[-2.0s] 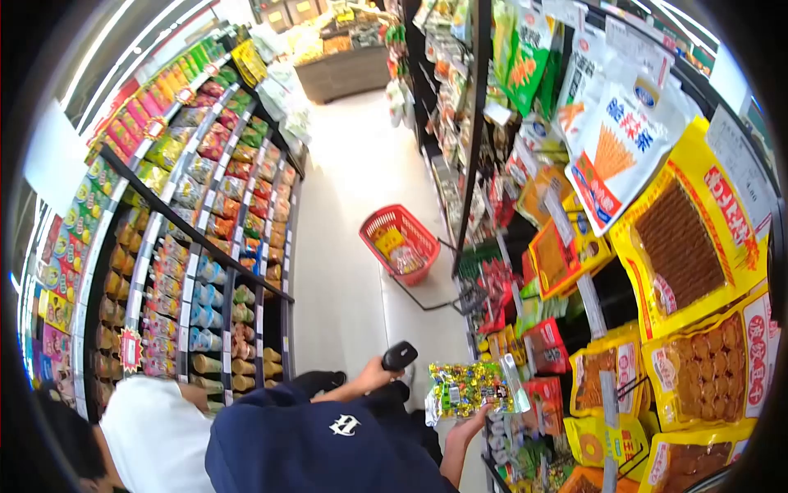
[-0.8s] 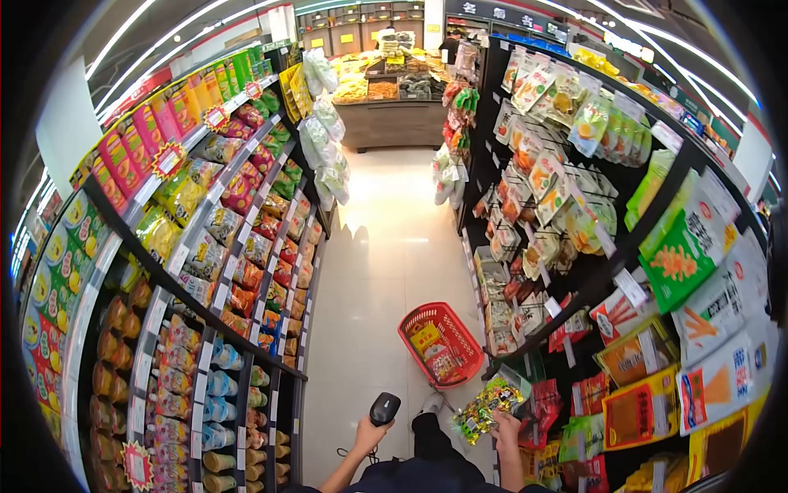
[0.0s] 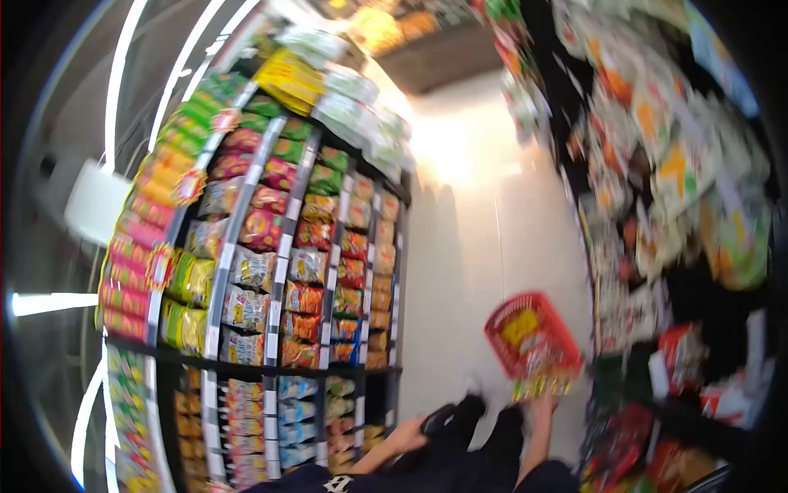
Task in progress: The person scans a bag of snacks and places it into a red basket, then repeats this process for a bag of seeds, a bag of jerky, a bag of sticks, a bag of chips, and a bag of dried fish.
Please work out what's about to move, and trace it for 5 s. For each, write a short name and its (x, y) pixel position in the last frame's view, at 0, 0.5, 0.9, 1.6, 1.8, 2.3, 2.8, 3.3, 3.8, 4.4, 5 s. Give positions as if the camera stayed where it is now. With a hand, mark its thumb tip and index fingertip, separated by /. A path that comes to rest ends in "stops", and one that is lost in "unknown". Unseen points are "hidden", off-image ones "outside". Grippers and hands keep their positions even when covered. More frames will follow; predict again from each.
black handheld barcode scanner: (438, 420) (435, 404) (422, 374) (461, 431) (453, 475) outside outside outside outside (447, 490) (448, 481)
green-topped bag of colorful foil-wrapped snacks: (543, 385) (543, 355) stops
left hand: (430, 435)/(434, 420) (426, 413)/(429, 405) (415, 385)/(416, 376) (450, 441)/(457, 429) (442, 487)/(444, 480) outside outside (435, 492)/(456, 486) (503, 383)/(506, 381) (500, 378)/(500, 377) (531, 365)/(529, 359)
right hand: (552, 383)/(546, 382) (548, 390)/(543, 385) (507, 428)/(503, 422) outside outside outside outside outside outside (451, 487)/(450, 485) (447, 485)/(449, 475)

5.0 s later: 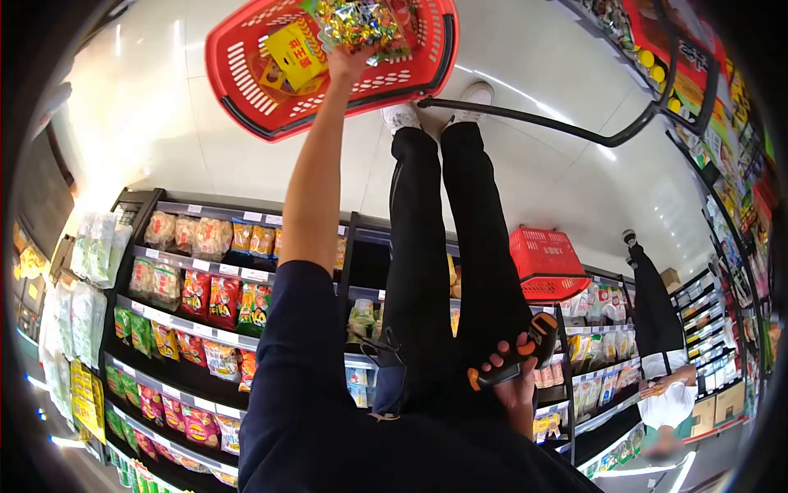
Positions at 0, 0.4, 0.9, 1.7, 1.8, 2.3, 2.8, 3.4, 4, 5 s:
black handheld barcode scanner: (529, 346) (526, 337) (520, 346) (538, 416) (525, 397) (514, 365) (532, 353) (592, 424) outside (728, 395)
green-topped bag of colorful foil-wrapped snacks: (359, 22) (368, 45) (350, 24) (319, 57) (319, 57) (319, 57) (333, 35) (353, 396) hidden (725, 440)
yellow snack pouch with red lettering: (297, 54) (297, 54) (297, 54) (292, 78) (285, 87) (298, 71) stops
left hand: (372, 46)/(362, 46) (358, 31)/(362, 37) (355, 43)/(341, 41) (280, 101)/(287, 91) (299, 115)/(306, 113) (306, 97)/(307, 95) (302, 52)/(309, 49) (221, 188)/(250, 137) outside unknown
right hand: (535, 361)/(521, 333) (530, 365)/(516, 340) (522, 367)/(511, 336) (528, 414)/(520, 410) (518, 395)/(514, 383) (506, 364)/(500, 349) (531, 351)/(519, 333) (576, 439)/(584, 422) outside (731, 395)/(731, 394)

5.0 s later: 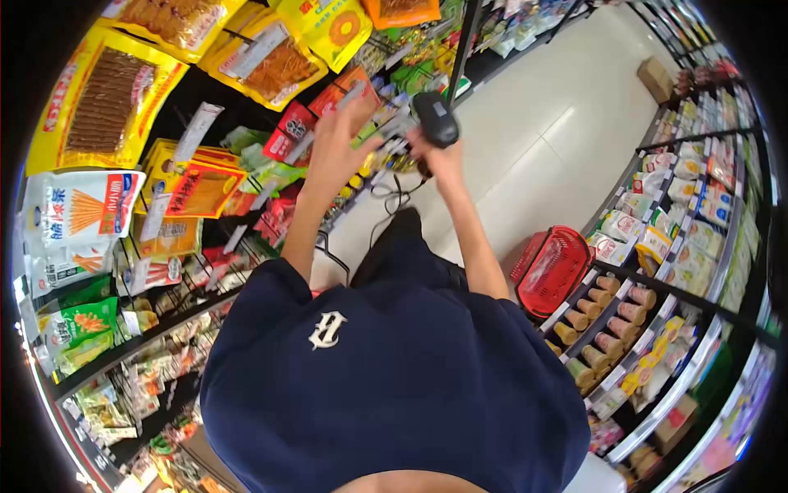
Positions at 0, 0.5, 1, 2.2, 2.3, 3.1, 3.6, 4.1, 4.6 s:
black handheld barcode scanner: (435, 121) (476, 55) (478, 55) (484, 58) (485, 56) (494, 59) (496, 60) (493, 59) (467, 82)
green-topped bag of colorful foil-wrapped snacks: (392, 138) (430, 61) (441, 57) (433, 44) (432, 43) (436, 37) (434, 37) (437, 40) (440, 42)
left hand: (374, 139)/(358, 105) (411, 76)/(409, 73) (427, 63)/(424, 66) (412, 58)/(408, 56) (410, 57)/(407, 55) (419, 49)/(414, 47) (417, 49)/(412, 45) (399, 75)/(388, 77) (463, 114)/(460, 116)
right hand: (411, 137)/(415, 134) (460, 60)/(467, 60) (463, 57)/(467, 60) (478, 67)/(473, 63) (480, 66)/(474, 62) (489, 69)/(485, 69) (491, 70)/(486, 68) (488, 68)/(483, 68) (463, 91)/(465, 93)

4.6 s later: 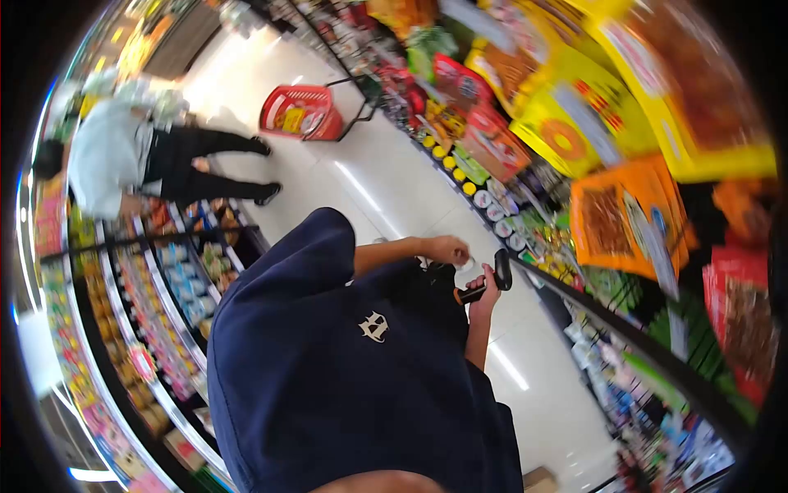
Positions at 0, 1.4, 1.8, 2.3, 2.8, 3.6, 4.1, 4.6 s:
black handheld barcode scanner: (499, 274) (254, 113) (260, 110) (292, 123) (304, 120) (307, 118) (235, 83) (220, 73)
clear bag of silver-wrapped snacks with yellow label: hidden (318, 123) (318, 123) (318, 123) (319, 120) (317, 121) (252, 82) (248, 59)
left hand: (464, 263)/(465, 260) (256, 115)/(259, 116) (268, 108)/(267, 113) (297, 122)/(295, 128) (307, 119)/(308, 126) (309, 120)/(309, 124) (237, 84)/(239, 83) (218, 80)/(227, 68)
right hand: (487, 267)/(486, 269) (260, 109)/(259, 126) (294, 85)/(293, 93) (314, 125)/(313, 133) (309, 125)/(308, 132) (304, 125)/(301, 133) (280, 81)/(282, 93) (234, 51)/(247, 47)

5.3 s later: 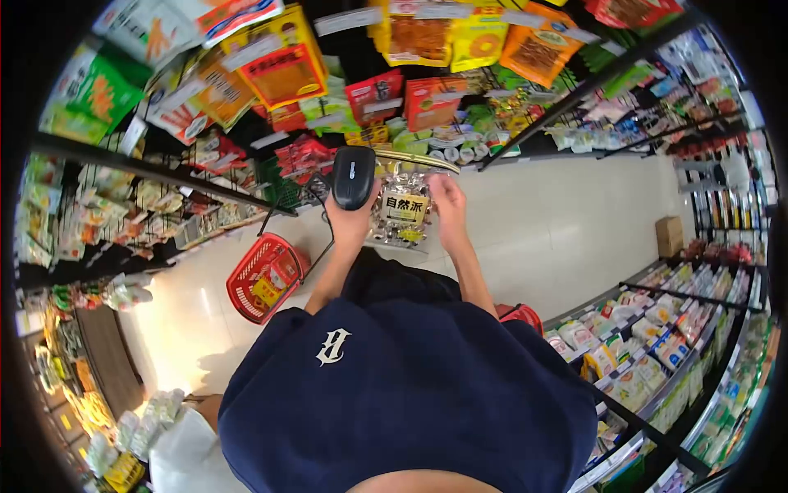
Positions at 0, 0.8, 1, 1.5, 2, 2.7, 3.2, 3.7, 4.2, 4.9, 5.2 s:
black handheld barcode scanner: (352, 177) (460, 119) (455, 116) (455, 102) (460, 98) (460, 98) (458, 96) (462, 111) (450, 155) (386, 316) (353, 348)
clear bag of silver-wrapped snacks with yellow label: (404, 203) (486, 151) (483, 148) (486, 121) (489, 109) (491, 106) (489, 105) (466, 101) (475, 94) stops
left hand: (377, 185)/(365, 180) (473, 129)/(466, 127) (467, 123)/(461, 124) (470, 109)/(466, 110) (475, 103)/(472, 105) (476, 100)/(468, 100) (474, 98)/(464, 97) (476, 110)/(472, 114) (465, 157)/(449, 158) (397, 315)/(387, 319) (363, 344)/(354, 350)
right hand: (430, 184)/(425, 179) (508, 135)/(504, 139) (502, 125)/(500, 128) (502, 105)/(499, 105) (506, 102)/(500, 98) (508, 95)/(502, 93) (504, 90)/(499, 91) (489, 91)/(487, 87) (494, 97)/(487, 94) (424, 197)/(420, 199) (363, 222)/(360, 223)

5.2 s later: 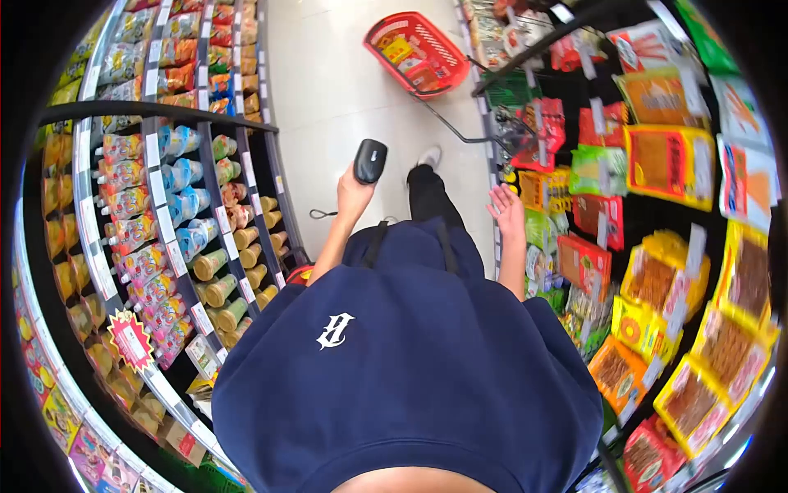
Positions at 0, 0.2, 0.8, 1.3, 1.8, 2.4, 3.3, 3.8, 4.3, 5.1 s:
black handheld barcode scanner: (369, 161) (369, 129) (342, 50) (280, 84) (302, 78) (307, 71) outside outside (532, 119) (585, 251)
orange and red spicy snack pouch: hidden (428, 80) (428, 80) (428, 80) (441, 99) (430, 79) outside outside (529, 167) (570, 286)
left hand: (375, 174)/(367, 163) (367, 141)/(364, 130) (340, 54)/(338, 50) (292, 86)/(277, 86) (317, 82)/(313, 83) (323, 78)/(319, 77) outside outside (511, 133)/(528, 131) (576, 266)/(587, 256)
right hand: (506, 190)/(501, 184) (479, 148)/(476, 146) (435, 46)/(430, 51) (409, 61)/(418, 69) (413, 87)/(429, 88) (430, 71)/(432, 71) outside (475, 28)/(484, 30) (533, 203)/(538, 201) (563, 318)/(569, 315)

